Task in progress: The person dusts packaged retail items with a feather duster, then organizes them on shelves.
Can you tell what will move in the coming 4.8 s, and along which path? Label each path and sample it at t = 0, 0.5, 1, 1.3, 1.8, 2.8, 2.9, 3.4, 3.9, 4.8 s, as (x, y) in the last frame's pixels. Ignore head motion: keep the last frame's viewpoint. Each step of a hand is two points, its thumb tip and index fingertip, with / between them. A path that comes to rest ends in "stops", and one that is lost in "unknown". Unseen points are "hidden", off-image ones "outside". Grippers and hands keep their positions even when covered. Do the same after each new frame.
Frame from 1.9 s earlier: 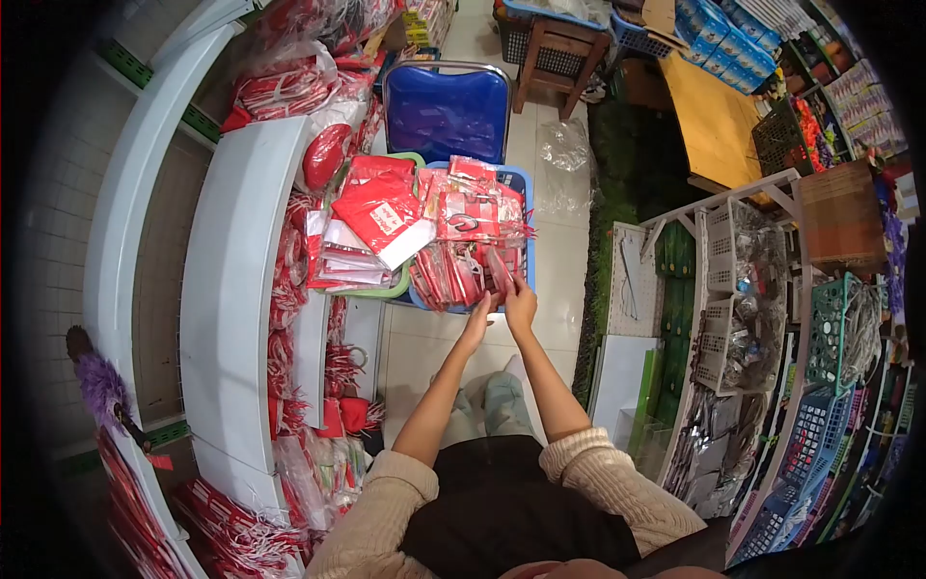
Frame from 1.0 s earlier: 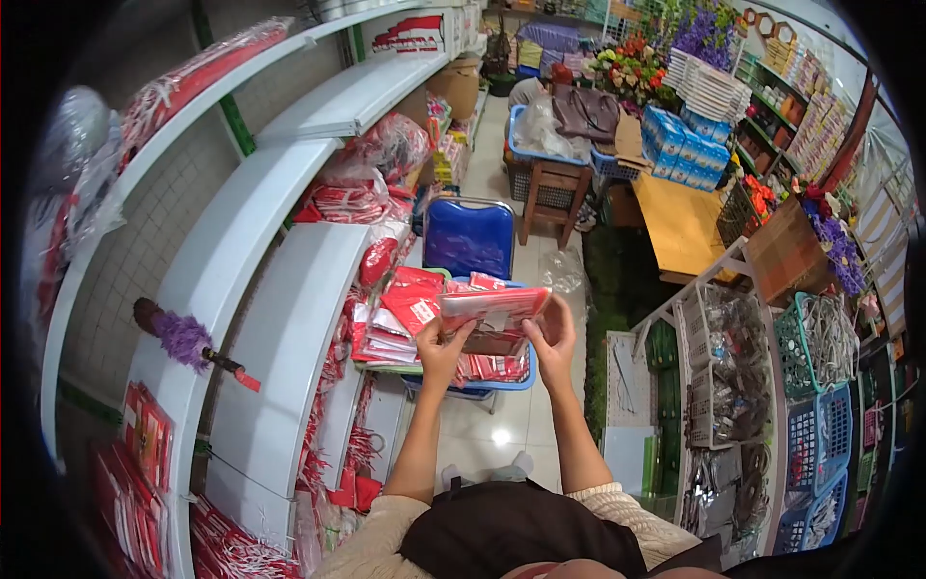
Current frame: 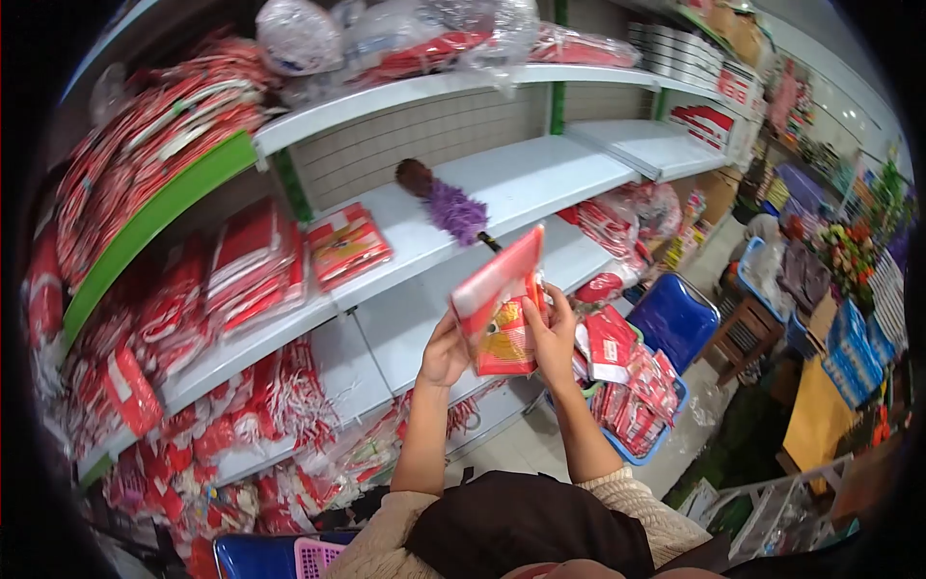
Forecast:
purple and brown feather duster: (457, 213) (457, 213) (474, 232) (497, 279) (510, 351) (510, 362) (539, 322) (517, 320) (467, 223) (449, 219)
bundle of red and white flag packets: (501, 304) (409, 328) (404, 343) (407, 347) (432, 333) (449, 302) (455, 309) (445, 310) (413, 315) (455, 295)
left hand: (454, 329)/(472, 293) (359, 329)/(394, 294) (355, 348)/(402, 307) (361, 344)/(410, 307) (384, 323)/(432, 294) (404, 298)/(446, 275) (406, 295)/(446, 272) (399, 293)/(434, 273) (363, 306)/(420, 273) (407, 311)/(413, 289)
right hand: (527, 300)/(533, 286) (458, 284)/(468, 274) (509, 302)/(514, 283) (529, 335)/(537, 319) (570, 381)/(572, 368) (575, 384)/(578, 375) (579, 378)/(585, 367) (565, 368)/(570, 348) (514, 259)/(510, 240) (460, 283)/(456, 259)

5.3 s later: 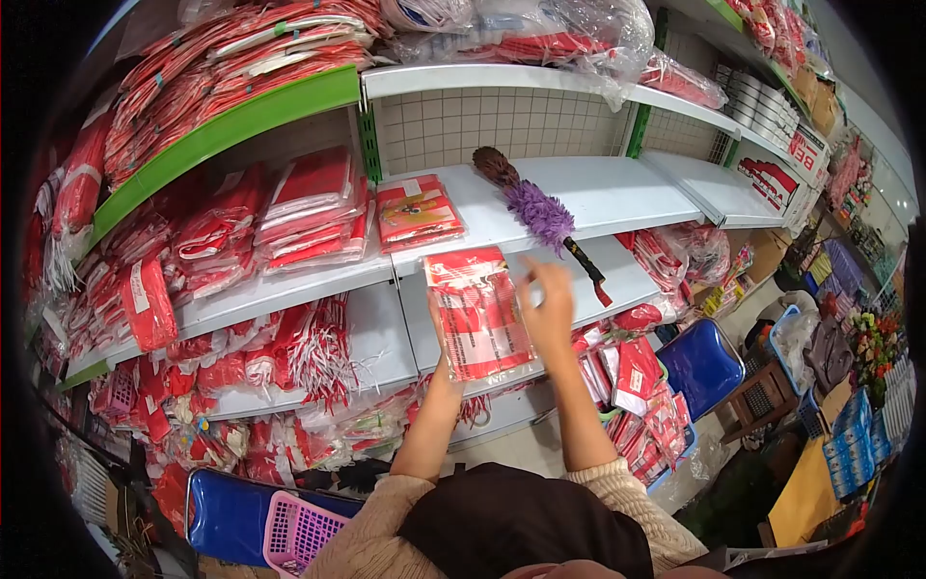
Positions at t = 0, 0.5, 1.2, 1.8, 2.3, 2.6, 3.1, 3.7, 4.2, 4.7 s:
purple and brown feather duster: (541, 214) (550, 245) (550, 349) (585, 322) (583, 280) (550, 217) (543, 214) stops
bundle of red and white flag packets: (477, 313) (472, 314) (490, 312) (487, 327) (476, 318) (472, 313) (462, 257) (419, 208) stops
left hand: (430, 289)/(476, 269) (428, 289)/(471, 272) (449, 292)/(488, 278) (446, 300)/(484, 285) (432, 294)/(469, 281) (432, 292)/(467, 281) (414, 224)/(451, 212) (410, 225)/(382, 214) (405, 229)/(382, 223) (394, 231)/(377, 219)
right hand: (522, 280)/(527, 257) (551, 318)/(560, 313) (580, 367)/(590, 365) (601, 366)/(606, 367) (605, 316)/(615, 308) (573, 246)/(593, 226) (499, 235)/(499, 225) (433, 193)/(438, 192) (433, 194)/(436, 193) (443, 201)/(448, 200)

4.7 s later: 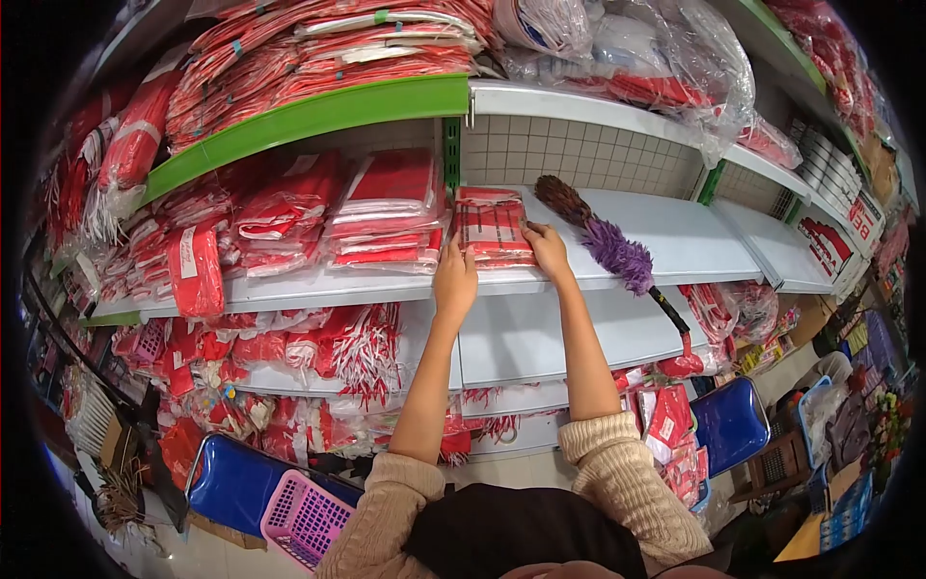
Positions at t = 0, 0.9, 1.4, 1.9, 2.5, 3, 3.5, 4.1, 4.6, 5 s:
bundle of red and white flag packets: hidden hidden hidden hidden (662, 498) (679, 500) (727, 473) (683, 379) (599, 300) (585, 291)
left hand: (473, 249)/(456, 233) (671, 382)/(678, 367) (682, 487)/(692, 479) (648, 496)/(650, 491) (654, 496)/(652, 499) (675, 486)/(673, 510) (711, 451)/(717, 472) (662, 367)/(692, 381) (565, 282)/(601, 271) (545, 280)/(574, 266)
right hand: (524, 226)/(527, 224) (678, 389)/(687, 376) (676, 496)/(684, 492) (647, 515)/(649, 514) (656, 499)/(662, 501) (680, 506)/(685, 506) (697, 517)/(709, 506) (665, 452)/(678, 442) (631, 366)/(634, 343) (648, 302)/(656, 285)

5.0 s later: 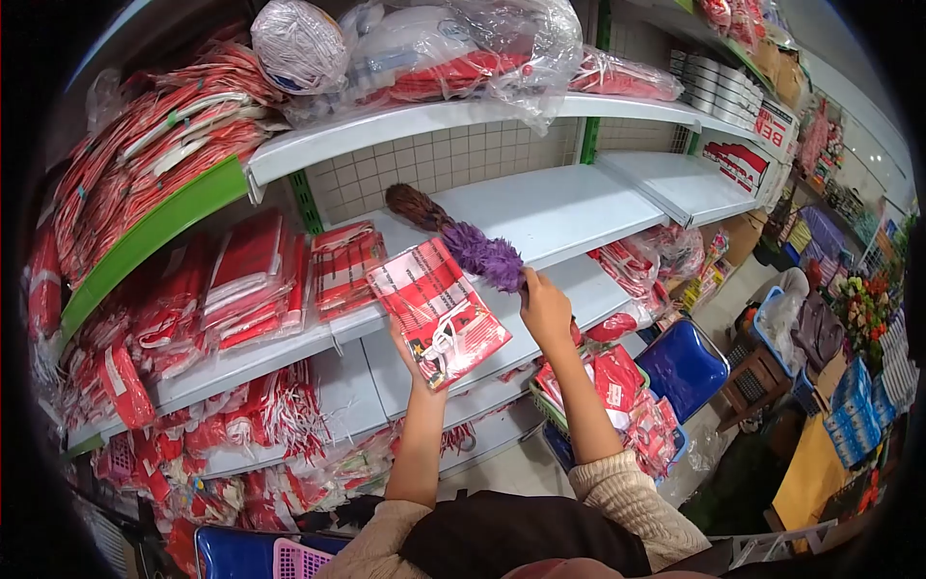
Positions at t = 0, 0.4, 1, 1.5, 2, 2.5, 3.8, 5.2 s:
purple and brown feather duster: (483, 255) (540, 317) (641, 361) (643, 394) (644, 405) (596, 397) (537, 239) (544, 282)
bundle of red and white flag packets: (437, 311) hidden hidden hidden hidden hidden (460, 334) hidden
right hand: (523, 295)/(526, 275) (561, 377)/(573, 365) (646, 425)/(653, 420) (653, 457)/(657, 459) (655, 459)/(660, 459) (625, 441)/(632, 440) (502, 338)/(502, 324) (561, 349)/(573, 334)

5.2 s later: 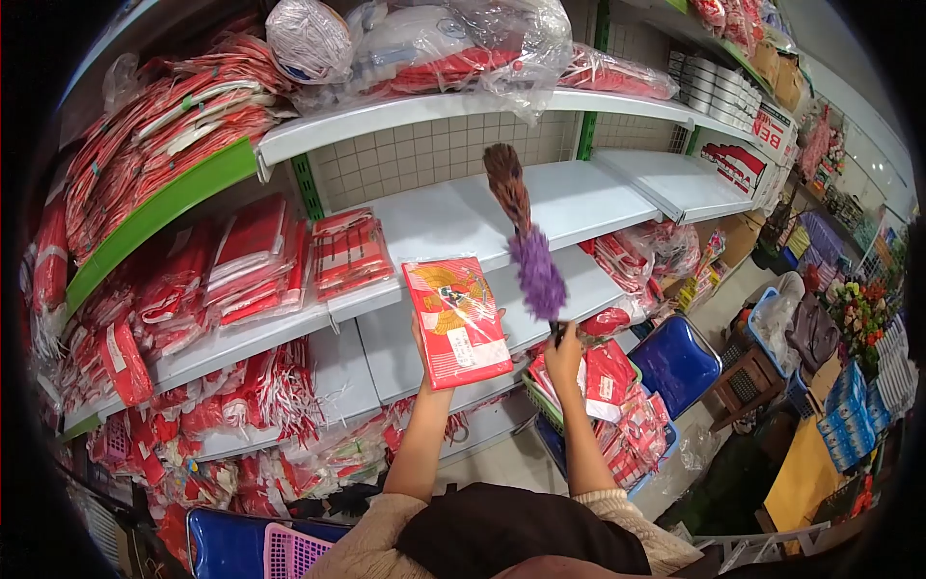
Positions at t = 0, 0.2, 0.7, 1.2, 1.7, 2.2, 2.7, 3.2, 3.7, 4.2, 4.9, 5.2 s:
purple and brown feather duster: (535, 269) (541, 314) (546, 356) (553, 340) (540, 329) (510, 234) (498, 228) stops
bundle of red and white flag packets: hidden hidden hidden hidden hidden hidden (390, 303) (344, 244) stops
right hand: (550, 334)/(562, 320) (557, 364)/(574, 348) (573, 399)/(581, 398) (568, 396)/(576, 397) (560, 377)/(571, 372) (527, 267)/(536, 255) (424, 298)/(425, 285) (362, 242)/(377, 228) (369, 240)/(380, 246) (406, 282)/(408, 277) (619, 419)/(619, 416) (633, 456)/(633, 456)

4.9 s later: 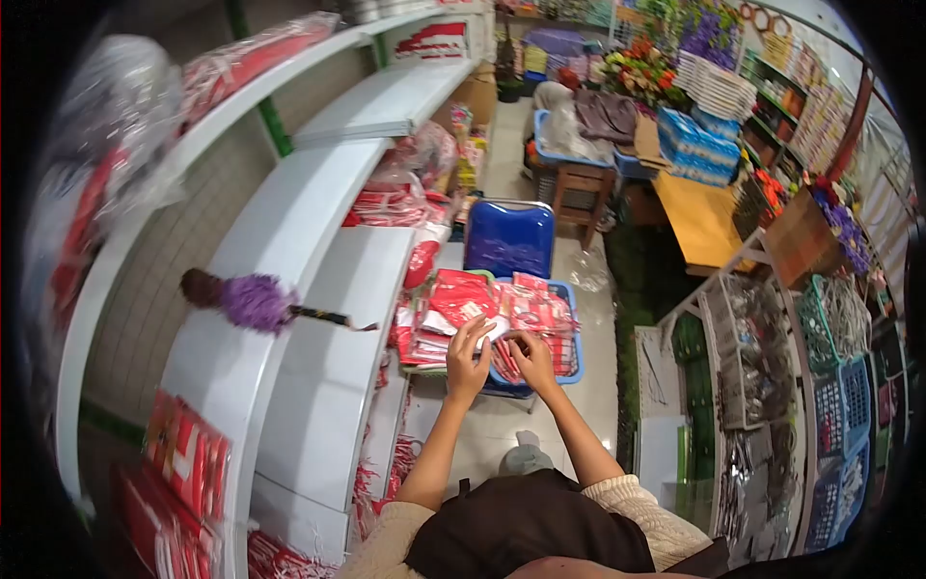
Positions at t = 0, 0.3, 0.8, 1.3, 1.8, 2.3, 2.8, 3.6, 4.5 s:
purple and brown feather duster: (258, 303) (258, 303) (258, 303) (258, 303) (258, 303) (258, 303) (258, 303) (272, 300) (417, 375)
bundle of red and white flag packets: hidden hidden hidden (533, 344) (560, 349) (535, 306) (404, 369) hidden hidden
left hand: (487, 340)/(492, 326) (524, 331)/(527, 320) (525, 338)/(519, 336) (531, 331)/(522, 330) (545, 337)/(550, 346) (502, 307)/(534, 305) (360, 395)/(402, 338) unknown
right hand: (511, 344)/(509, 341) (552, 345)/(552, 345) (558, 345)/(556, 346) (529, 346)/(538, 347) (557, 343)/(561, 337) (545, 356)/(547, 338) (466, 431)/(446, 415) (335, 354)/(340, 340) (478, 373)/(476, 357)

